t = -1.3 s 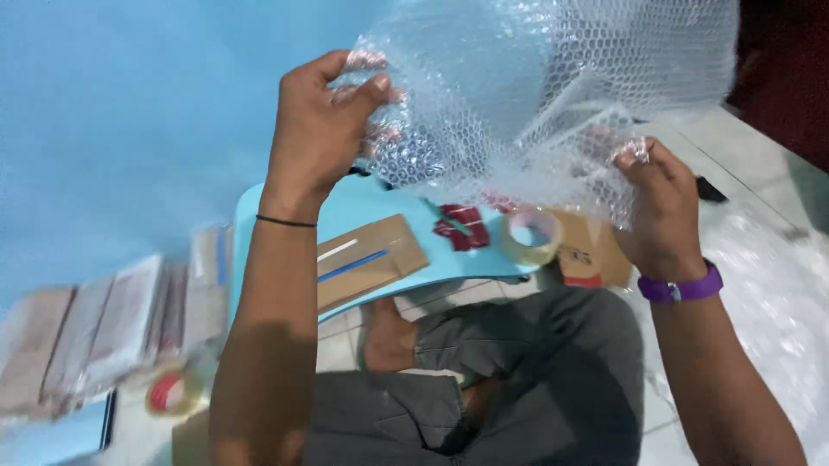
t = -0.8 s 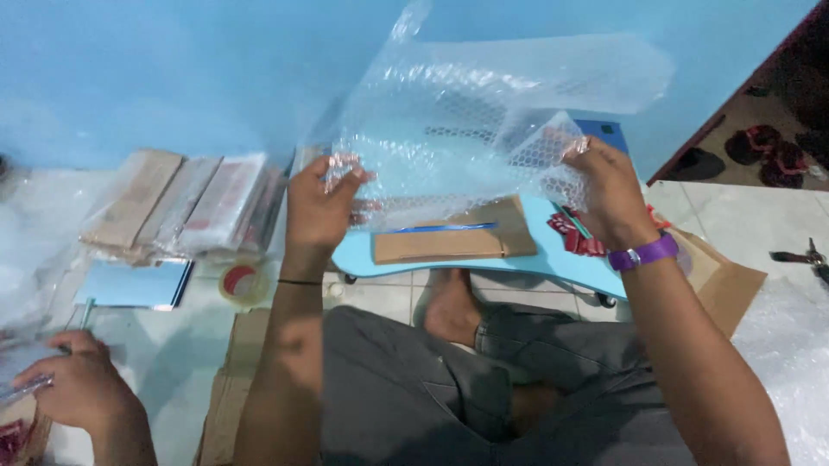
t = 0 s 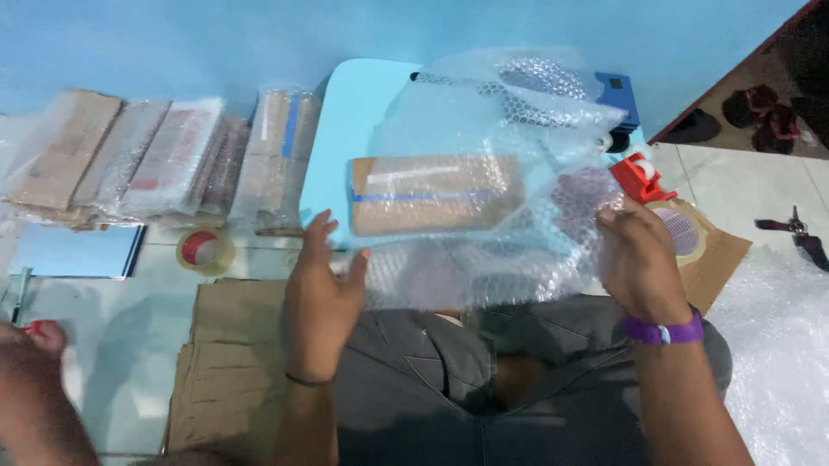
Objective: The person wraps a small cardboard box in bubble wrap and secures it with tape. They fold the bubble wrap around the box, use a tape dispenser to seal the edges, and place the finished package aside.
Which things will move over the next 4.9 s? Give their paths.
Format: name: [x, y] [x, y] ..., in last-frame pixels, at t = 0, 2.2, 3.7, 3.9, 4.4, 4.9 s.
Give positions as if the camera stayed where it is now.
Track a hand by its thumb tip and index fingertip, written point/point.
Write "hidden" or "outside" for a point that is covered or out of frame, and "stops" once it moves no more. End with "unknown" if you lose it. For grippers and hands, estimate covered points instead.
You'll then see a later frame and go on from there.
clear bubble wrap sheet: [490, 181] [420, 136] [412, 161] [407, 168] [414, 161] [411, 159]
flat cardboard box with blue tape: [435, 194] [435, 194] [520, 295] [575, 339] [426, 218] [414, 205]
left hand: [368, 257]/[335, 214] [440, 297]/[451, 284] [412, 239]/[403, 201] [411, 258]/[413, 232] [429, 275]/[436, 262] [408, 267]/[432, 251]
right hand: [609, 216]/[596, 204] [391, 96]/[389, 57] [542, 359]/[517, 302] [623, 397]/[599, 354] [457, 246]/[436, 221] [444, 227]/[414, 210]

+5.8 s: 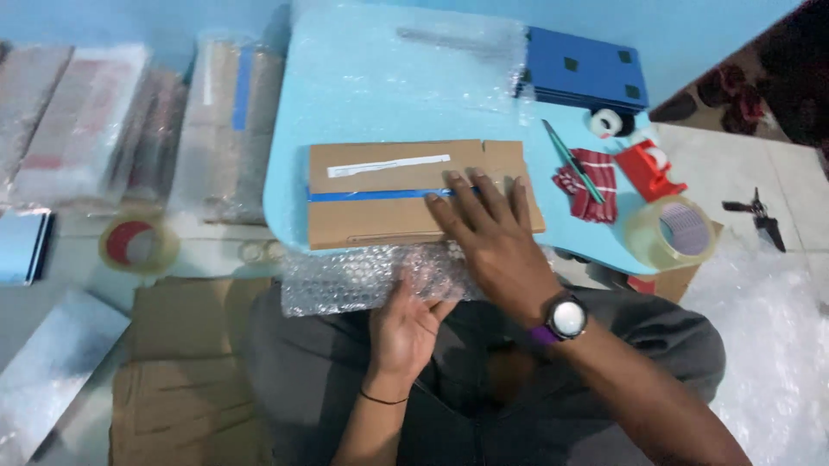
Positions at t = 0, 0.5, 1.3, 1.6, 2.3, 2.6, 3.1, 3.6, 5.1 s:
clear bubble wrap sheet: [408, 142] [411, 144] [417, 147] [412, 143] [419, 121] [418, 116] [426, 112] [406, 102] [405, 79]
flat cardboard box with blue tape: [421, 194] [432, 197] [430, 194] [428, 193] [427, 189] [428, 183] [429, 184] [417, 169] [420, 150]
left hand: [400, 275]/[425, 251] [400, 272]/[423, 256] [407, 270]/[433, 257] [411, 277]/[429, 272] [465, 285]/[470, 245] [435, 256]/[450, 212] [415, 260]/[437, 204] [414, 249]/[423, 185] [433, 157]/[430, 121]
right hand: [452, 234]/[426, 195] [472, 240]/[438, 199] [482, 247]/[435, 209] [464, 277]/[439, 211] [484, 215]/[463, 204] [479, 196]/[473, 185] [455, 245]/[450, 201] [445, 234]/[438, 181] [464, 201]/[478, 147]

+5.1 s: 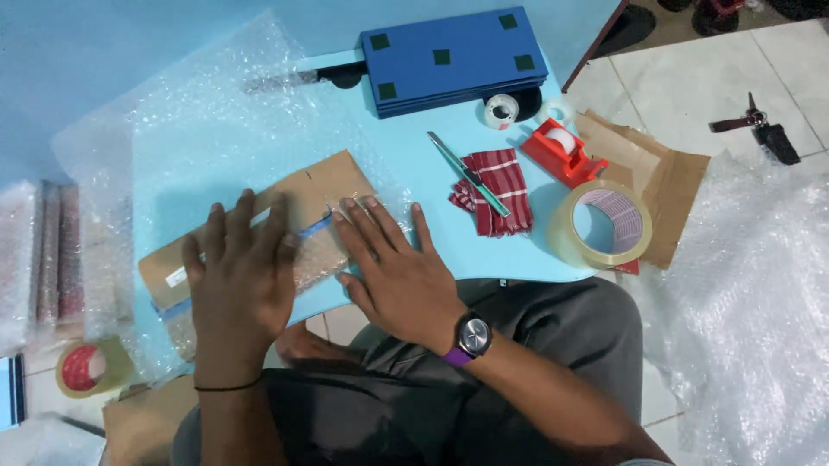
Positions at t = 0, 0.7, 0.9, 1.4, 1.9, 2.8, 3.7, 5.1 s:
clear bubble wrap sheet: [214, 181] [242, 178] [244, 184] [225, 193] stops
flat cardboard box with blue tape: [266, 246] [270, 249] [272, 250] [259, 262] stops
red tape dispenser: [563, 153] [563, 153] [563, 153] [563, 153] [558, 166] [568, 167] [574, 169] [510, 163]
small piece of clear tape: hidden hidden hidden hidden hidden [591, 169] [645, 189] [289, 332]
left hand: [291, 242]/[277, 203] [287, 234]/[276, 205] [294, 236]/[280, 204] [392, 234]/[369, 183] [543, 182]/[574, 139] [549, 181]/[568, 149] [552, 182]/[578, 135] [271, 369]/[266, 355]
right hand: [343, 276]/[339, 215] [620, 287]/[637, 258] [623, 277]/[638, 251] [617, 154]/[607, 154] [590, 154]/[586, 153] [609, 169]/[597, 187] [671, 177]/[645, 188] [311, 334]/[315, 323]

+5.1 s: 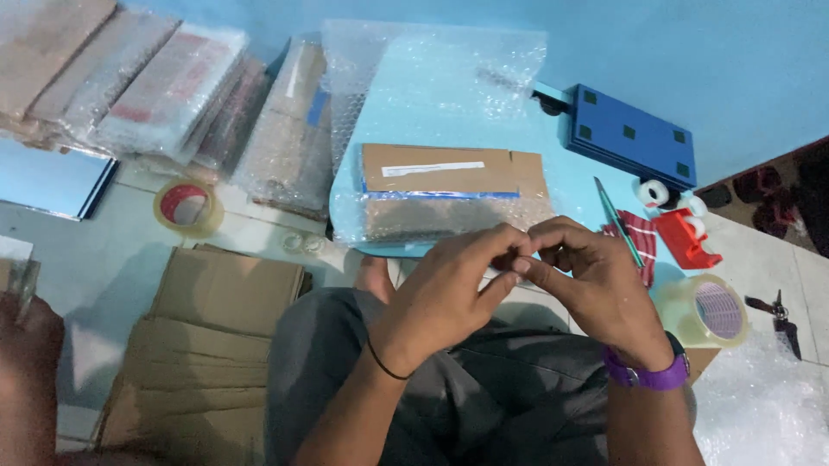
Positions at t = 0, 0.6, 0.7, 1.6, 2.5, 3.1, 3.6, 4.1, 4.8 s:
clear bubble wrap sheet: [438, 129] [428, 120] [432, 120] [426, 124] [430, 123] [435, 209] [461, 209] [432, 170] [413, 164]
flat cardboard box with blue tape: [453, 192] [446, 182] [444, 182] [440, 179] [447, 183] [480, 282] [517, 294] [508, 238] [461, 217]
small piece of clear tape: [525, 252] [482, 184] [472, 183] [442, 181] hidden hidden hidden hidden hidden
left hand: [520, 271]/[529, 257] [437, 209]/[429, 185] [434, 206]/[425, 185] [420, 189]/[419, 177] [420, 194]/[418, 171] [394, 214]/[400, 187] [352, 99]/[360, 87] [364, 149]/[372, 122] [347, 160]/[356, 134]
right hand: [519, 266]/[521, 259] [492, 196]/[494, 183] [480, 194]/[480, 181] [448, 190]/[452, 176] [426, 258]/[441, 188] [509, 325]/[487, 283] [571, 330]/[526, 286] [538, 242]/[516, 215] [467, 189]/[441, 165]

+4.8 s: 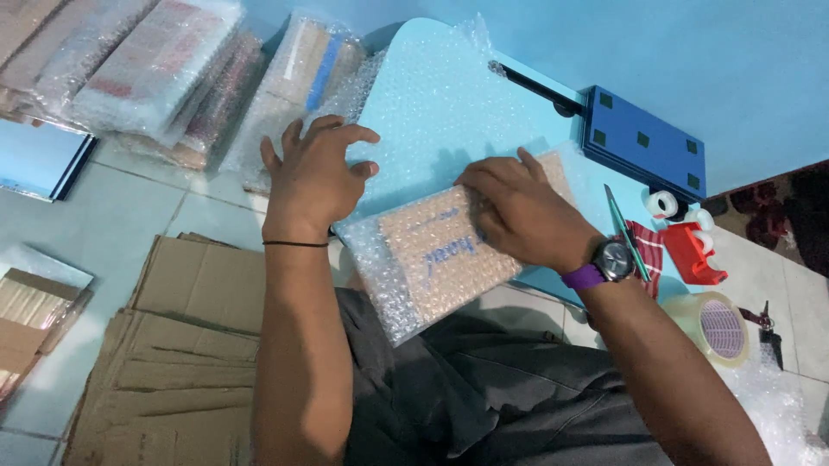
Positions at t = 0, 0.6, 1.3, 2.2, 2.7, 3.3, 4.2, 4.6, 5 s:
clear bubble wrap sheet: [427, 175] [442, 176] [457, 194] [448, 196] [451, 200] [475, 212] [474, 220] [493, 237] [523, 239]
flat cardboard box with blue tape: [477, 237] [475, 240] [518, 234] [457, 209] [458, 211] [475, 216] [474, 220] [493, 237] [523, 239]
left hand: [364, 169]/[375, 141] [373, 148]/[374, 115] [343, 154]/[328, 121] [332, 133]/[324, 119] [378, 131]/[343, 140] [401, 181]/[398, 180] [469, 261]/[430, 214] [462, 241]/[474, 187] [487, 257]/[496, 189]
right hand: [490, 212]/[464, 182] [466, 320]/[447, 236] [514, 258]/[494, 223] [437, 274]/[430, 184] [451, 271]/[427, 203] [457, 272]/[435, 207] [490, 273]/[450, 191] [552, 259]/[479, 215] [550, 235]/[504, 223]

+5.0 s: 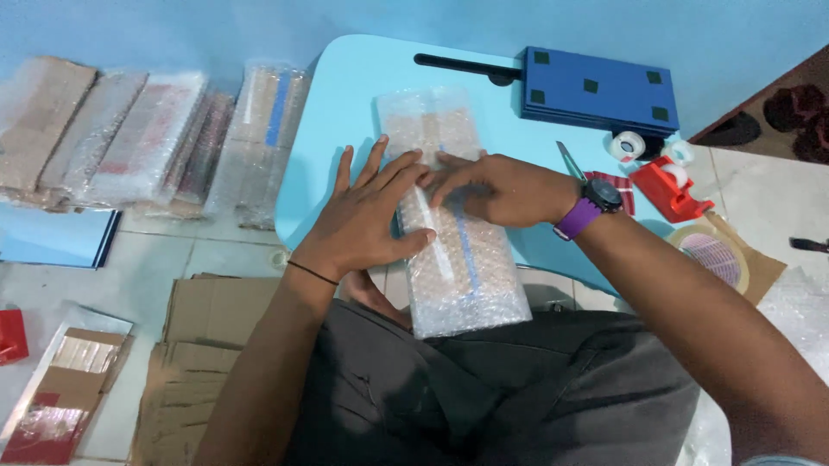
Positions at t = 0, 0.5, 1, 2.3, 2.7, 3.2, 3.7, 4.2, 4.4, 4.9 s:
red tape dispenser: [670, 188] [670, 188] [649, 184] [448, 208] stops
small piece of clear tape: hidden hidden hidden hidden hidden [490, 194] [487, 195] [504, 163] [459, 161] [440, 176]
left hand: [424, 239]/[422, 174] [439, 234]/[430, 168] [440, 236]/[431, 163] [450, 230]/[441, 204] [447, 229]/[440, 203] [444, 230]/[436, 206] [442, 231]/[432, 208] [441, 236]/[428, 211] stops
right hand: [466, 204]/[425, 204] [690, 153]/[674, 124] [658, 203]/[672, 165] [478, 187]/[474, 188] [482, 182]/[486, 193] [508, 180]/[504, 198] [504, 189]/[499, 201] [511, 151]/[518, 166] [463, 150]/[471, 160] [447, 170]/[464, 176]

